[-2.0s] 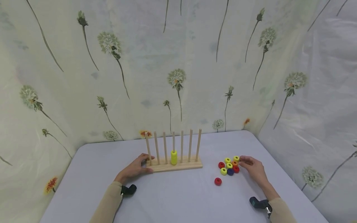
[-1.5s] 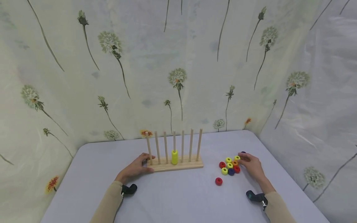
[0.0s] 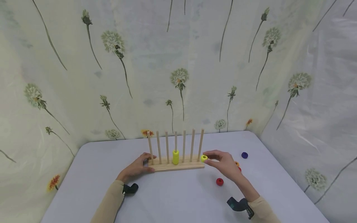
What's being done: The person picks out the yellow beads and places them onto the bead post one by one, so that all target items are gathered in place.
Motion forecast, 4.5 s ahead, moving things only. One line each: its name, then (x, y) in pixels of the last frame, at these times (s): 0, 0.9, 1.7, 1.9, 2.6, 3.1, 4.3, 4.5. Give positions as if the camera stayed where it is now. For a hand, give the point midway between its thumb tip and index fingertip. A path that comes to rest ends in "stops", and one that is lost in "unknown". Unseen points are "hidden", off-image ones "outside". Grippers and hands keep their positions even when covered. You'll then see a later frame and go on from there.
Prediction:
yellow bead: (204, 158) (183, 137) (177, 129) (177, 129) (176, 150) stops
right hand: (210, 156) (188, 136) (183, 128) (183, 128) (183, 128) (193, 139) (231, 174) (232, 171)

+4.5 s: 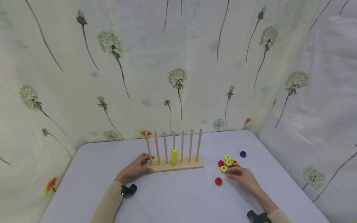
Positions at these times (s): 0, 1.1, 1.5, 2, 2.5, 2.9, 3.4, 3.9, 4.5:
yellow bead: (224, 169) (223, 166) (208, 162) (191, 152) (183, 139) (178, 130) (174, 128) (174, 128) (174, 147)
right hand: (231, 171) (226, 164) (212, 160) (197, 151) (189, 138) (183, 129) (180, 127) stops

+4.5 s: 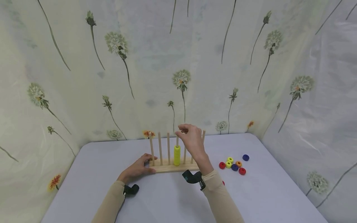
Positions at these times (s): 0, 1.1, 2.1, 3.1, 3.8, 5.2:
yellow bead: (229, 164) hidden (229, 164) (229, 162) (216, 162) (181, 131)
right hand: (183, 129) (223, 153) (236, 164) (234, 160) (220, 161) (188, 131)

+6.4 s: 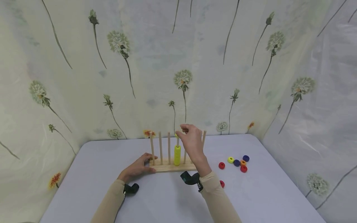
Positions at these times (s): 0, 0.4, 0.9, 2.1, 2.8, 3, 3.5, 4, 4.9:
yellow bead: (230, 160) (230, 160) (230, 160) (231, 159) (231, 159) (230, 159) (228, 152) (211, 156) (188, 138)
right hand: (184, 128) (185, 129) (202, 142) (238, 160) (236, 156) (236, 157) (233, 150) (217, 153) (194, 137)

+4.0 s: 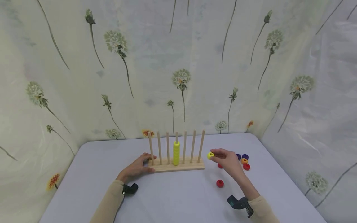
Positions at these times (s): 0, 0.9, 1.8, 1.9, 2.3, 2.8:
yellow bead: (210, 155) (187, 137) (178, 129) (177, 129) (176, 140) (176, 140)
right hand: (216, 152) (192, 136) (183, 128) stops

